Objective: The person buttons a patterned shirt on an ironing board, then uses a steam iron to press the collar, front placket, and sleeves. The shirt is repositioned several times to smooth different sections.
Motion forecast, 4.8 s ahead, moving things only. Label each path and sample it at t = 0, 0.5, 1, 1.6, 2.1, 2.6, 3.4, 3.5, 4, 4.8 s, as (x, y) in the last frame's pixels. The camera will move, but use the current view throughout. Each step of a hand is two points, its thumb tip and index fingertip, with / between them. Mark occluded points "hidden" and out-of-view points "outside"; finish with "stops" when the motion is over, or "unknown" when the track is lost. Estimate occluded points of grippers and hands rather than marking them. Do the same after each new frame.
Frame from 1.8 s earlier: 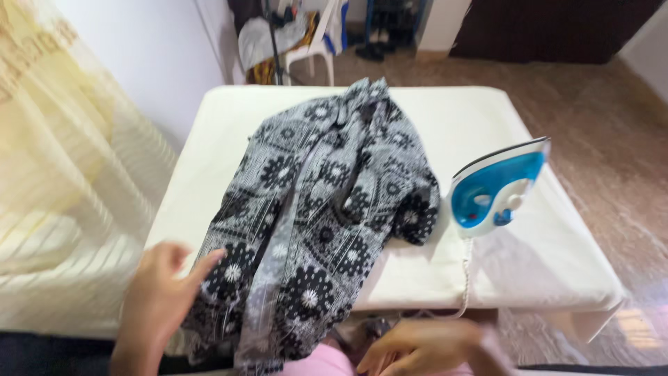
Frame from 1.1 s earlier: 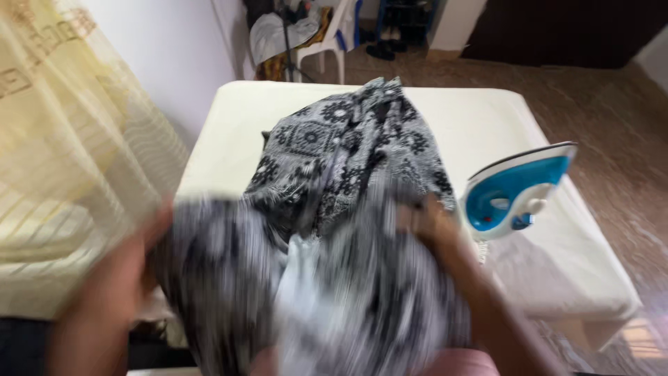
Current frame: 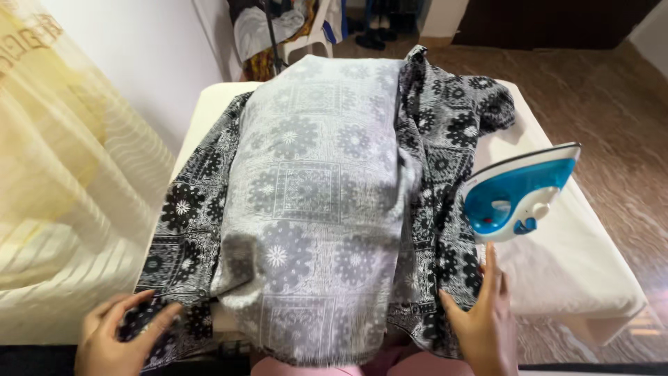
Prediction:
black and white patterned shirt: (318, 198) (308, 199) (300, 203) (314, 204) (305, 201) (313, 211) (321, 203) (321, 203) (313, 211) (314, 208)
left hand: (174, 322)/(147, 295) (129, 339)/(123, 325) (170, 317)/(157, 307) (202, 300)/(171, 292) (220, 336)/(221, 307) (175, 362)/(177, 326) outside/(299, 360) (303, 373)/(295, 356) (276, 297)/(274, 284) (311, 299)/(310, 292)
right hand: (443, 293)/(488, 248) (404, 292)/(425, 269) (430, 286)/(448, 277) (448, 296)/(455, 285) (347, 343)/(351, 310) (366, 354)/(381, 343) outside/(341, 354) (363, 367)/(353, 345) (327, 307)/(352, 299) (324, 311)/(323, 301)

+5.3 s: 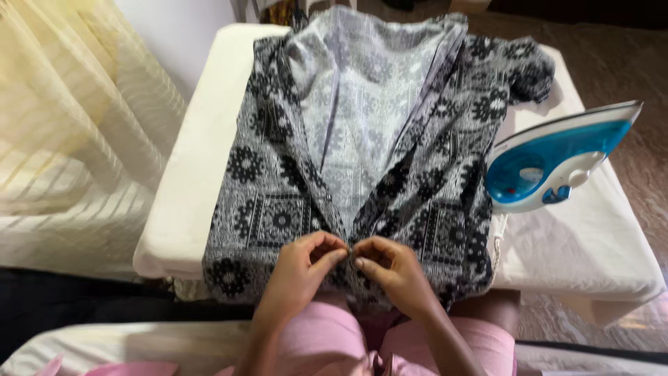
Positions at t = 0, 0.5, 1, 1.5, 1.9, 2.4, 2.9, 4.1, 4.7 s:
black and white patterned shirt: (357, 159) (356, 157) (360, 160) (356, 162) (357, 161) (354, 161) (352, 162) (356, 158) (339, 169)
left hand: (343, 253)/(343, 250) (340, 253)/(339, 252) (340, 253)/(340, 252) (338, 253)/(339, 250) (337, 251)/(339, 249) (335, 248)/(339, 244) (340, 246)/(336, 246) (243, 245)/(214, 243) (163, 273)/(165, 277)
right hand: (359, 263)/(355, 255) (377, 260)/(368, 244) (367, 266)/(358, 254) (371, 269)/(357, 254) (371, 269)/(355, 255) (353, 254)/(348, 251) (339, 255)/(347, 252) (408, 306)/(401, 301) (453, 302)/(459, 289)

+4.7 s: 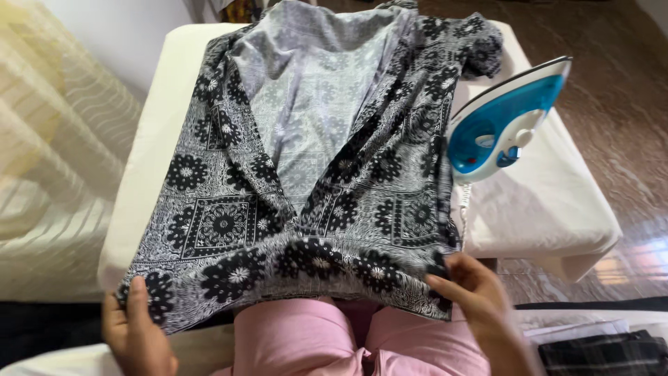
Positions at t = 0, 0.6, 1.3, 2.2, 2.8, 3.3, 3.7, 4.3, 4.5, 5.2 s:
black and white patterned shirt: (313, 162) (323, 178) (326, 170) (329, 167) (329, 170) (327, 167) (329, 170) (331, 171) (328, 172) (329, 188)
left hand: (140, 280)/(144, 285) (162, 327)/(134, 333) (293, 224)/(286, 216) (313, 213)/(319, 209) (320, 215)/(319, 212) (315, 213)/(313, 205) (318, 216)/(302, 207) (185, 241)/(171, 247) (172, 242)/(161, 247) (224, 247)/(210, 244)
right hand: (432, 280)/(438, 268) (455, 316)/(472, 315) (308, 220)/(335, 214) (330, 219)/(331, 214) (327, 222)/(330, 218) (325, 220)/(329, 217) (329, 219)/(331, 212) (431, 239)/(445, 217) (432, 247)/(439, 225) (410, 242)/(408, 234)

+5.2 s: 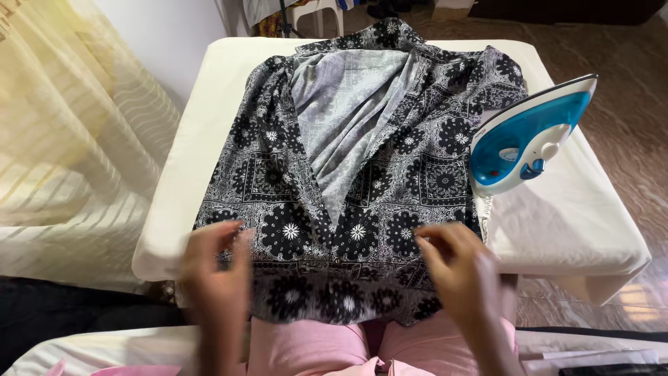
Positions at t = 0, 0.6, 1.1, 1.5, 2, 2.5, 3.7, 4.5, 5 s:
left hand: (246, 237)/(234, 233) (322, 212)/(314, 206) (329, 200)/(329, 197) (328, 199)/(328, 199) (330, 197)/(327, 204) (328, 198)/(328, 204) (331, 201)/(325, 194) (220, 226)/(198, 225) (185, 274)/(162, 273)
right hand: (423, 243)/(420, 235) (348, 205)/(350, 209) (345, 200)/(343, 202) (341, 204)/(343, 199) (345, 207)/(344, 199) (344, 205)/(340, 197) (340, 209)/(338, 204) (466, 228)/(479, 227) (499, 268)/(509, 269)

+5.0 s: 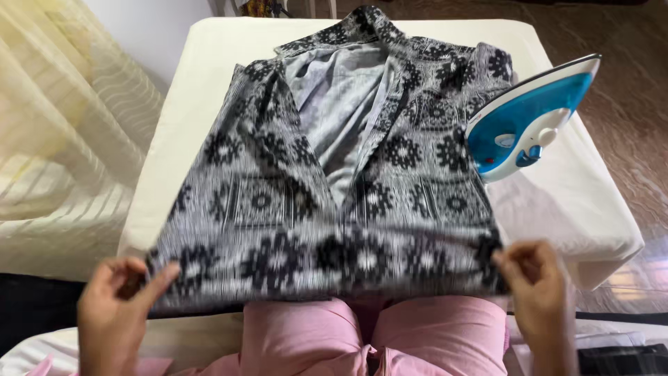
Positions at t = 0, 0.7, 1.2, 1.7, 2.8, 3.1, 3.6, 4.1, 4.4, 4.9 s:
black and white patterned shirt: (339, 188) (338, 191) (338, 183) (339, 184) (340, 182) (339, 181) (337, 184) (343, 185) (337, 184) (330, 224)
left hand: (172, 269)/(148, 269) (317, 192)/(309, 183) (327, 177)/(328, 177) (331, 182)/(332, 179) (332, 188)/(330, 182) (327, 188)/(327, 180) (326, 186)/(323, 181) (202, 220)/(174, 215) (200, 213)/(189, 213) (176, 300)/(154, 295)
right hand: (496, 257)/(506, 257) (341, 195)/(357, 202) (340, 188)/(345, 185) (342, 192)/(344, 185) (339, 193)/(340, 188) (339, 191)/(341, 188) (345, 189)/(343, 185) (416, 219)/(415, 210) (462, 239)/(473, 239) (469, 303)/(485, 299)

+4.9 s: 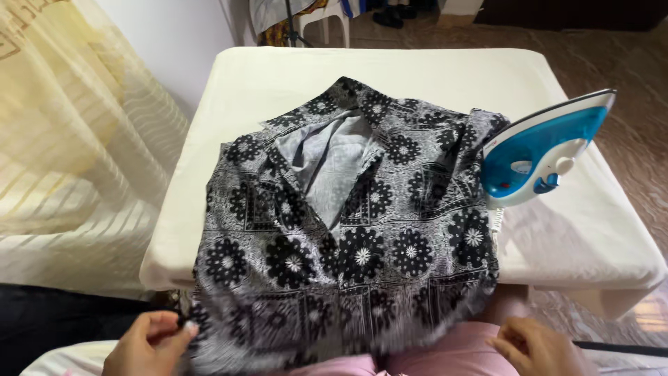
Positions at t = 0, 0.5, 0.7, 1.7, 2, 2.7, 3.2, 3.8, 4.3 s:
black and white patterned shirt: (344, 245) (346, 234) (365, 229) (339, 231) (346, 232) (336, 223) (346, 224) stops
left hand: (195, 318)/(174, 312) (204, 178)/(210, 174) (288, 205)/(278, 175) (107, 185)/(86, 178) (193, 187)/(176, 179) (323, 227)/(315, 222) (342, 210)/(341, 212) (345, 207)/(344, 213) (347, 213)/(346, 214)
right hand: (487, 330)/(504, 326) (373, 258)/(371, 252) (332, 191)/(319, 192) (353, 183)/(350, 162) (352, 183)/(358, 151) (341, 223)/(357, 216) (370, 213)/(366, 213) (363, 216)/(360, 209) (356, 221)/(357, 215)

